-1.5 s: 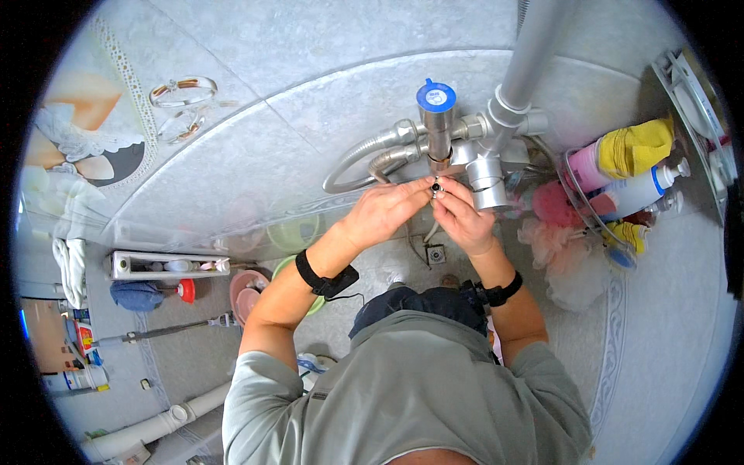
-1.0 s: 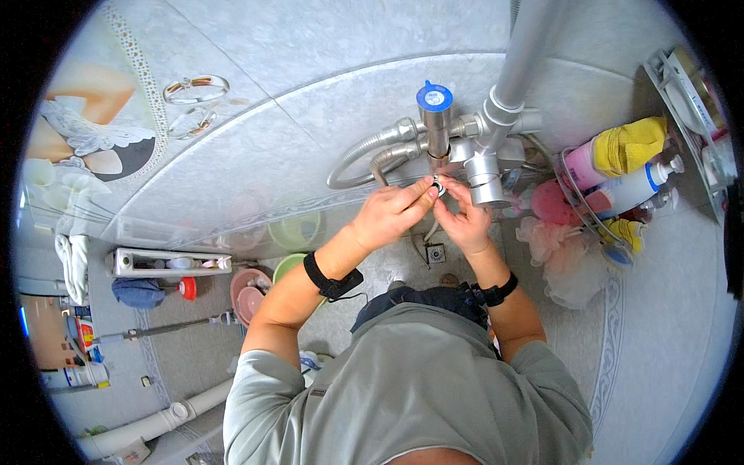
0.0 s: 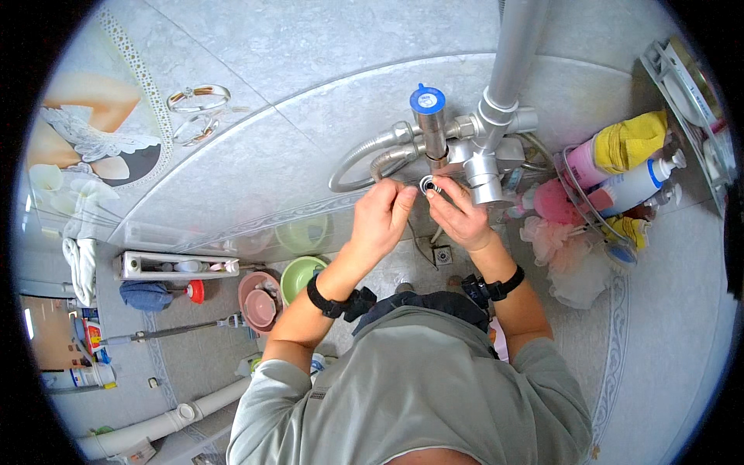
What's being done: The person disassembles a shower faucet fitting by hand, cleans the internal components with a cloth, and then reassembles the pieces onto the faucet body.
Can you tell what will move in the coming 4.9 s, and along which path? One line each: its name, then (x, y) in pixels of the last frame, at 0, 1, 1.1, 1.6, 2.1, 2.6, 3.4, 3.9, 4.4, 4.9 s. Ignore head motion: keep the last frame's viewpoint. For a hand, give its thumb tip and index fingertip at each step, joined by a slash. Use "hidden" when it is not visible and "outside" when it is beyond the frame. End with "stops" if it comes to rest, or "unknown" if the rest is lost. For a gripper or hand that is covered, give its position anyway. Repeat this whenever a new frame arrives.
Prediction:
left hand: (413, 194)/(407, 187) (423, 183)/(429, 180) (422, 184)/(428, 181) (425, 185)/(427, 181) (427, 183)/(430, 176) (432, 194)/(431, 179) (442, 199)/(438, 181) (440, 198)/(436, 181) (441, 197)/(437, 179) (429, 200)/(428, 184)
right hand: (433, 199)/(433, 191) (429, 207)/(428, 199) (430, 207)/(428, 201) (430, 203)/(435, 192) (436, 200)/(439, 189) (438, 199)/(442, 188) (443, 201)/(447, 188) (435, 200)/(448, 172) (437, 194)/(448, 172) (428, 200)/(435, 177)

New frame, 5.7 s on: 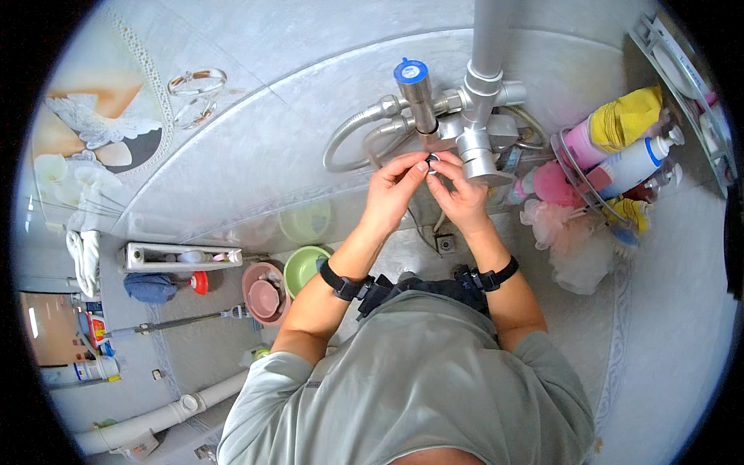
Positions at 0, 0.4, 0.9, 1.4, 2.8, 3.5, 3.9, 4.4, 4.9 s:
small chrome faucet fitting with black insert: (431, 163) (435, 158) (441, 147) (439, 148) (444, 137) (447, 134) (448, 131) (439, 134) (433, 135)
left hand: (423, 168)/(425, 155) (424, 153)/(424, 144) (430, 146)/(432, 136) (423, 143)/(426, 134) (432, 134)/(436, 121) (443, 136)/(442, 121) (443, 135)/(441, 119) (436, 134)/(436, 121) (431, 141)/(430, 123)
right hand: (430, 176)/(436, 161) (433, 168)/(439, 154) (438, 155)/(443, 142) (433, 154)/(438, 139) (441, 143)/(443, 124) (450, 139)/(447, 125) (449, 137)/(448, 121) (444, 141)/(444, 122) (440, 140)/(438, 122)

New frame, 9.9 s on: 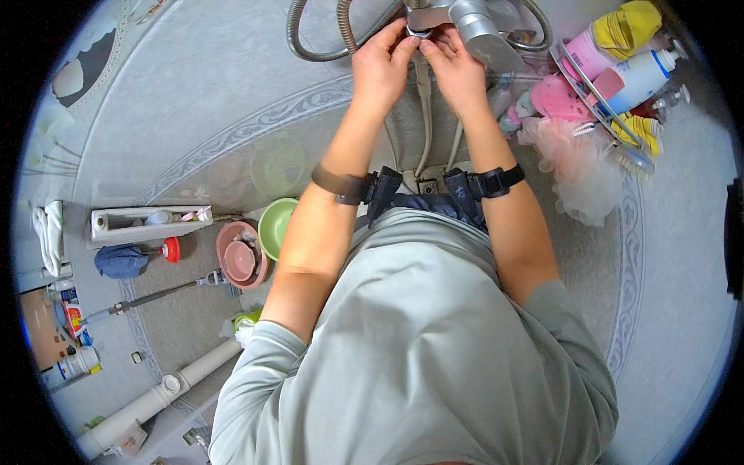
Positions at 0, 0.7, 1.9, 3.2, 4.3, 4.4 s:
small chrome faucet fitting with black insert: (418, 33) (411, 25) (431, 22) (433, 32) (427, 39) (427, 38)
left hand: (415, 38)/(404, 22) (401, 26)/(401, 13) (427, 19)/(426, 7) (425, 31)/(424, 20) (426, 44)/(412, 26) (425, 43)/(411, 25)
right hand: (423, 43)/(427, 27) (428, 32)/(428, 19) (438, 26)/(446, 14) (435, 33)/(441, 22) (440, 51)/(442, 36) (439, 52)/(442, 36)

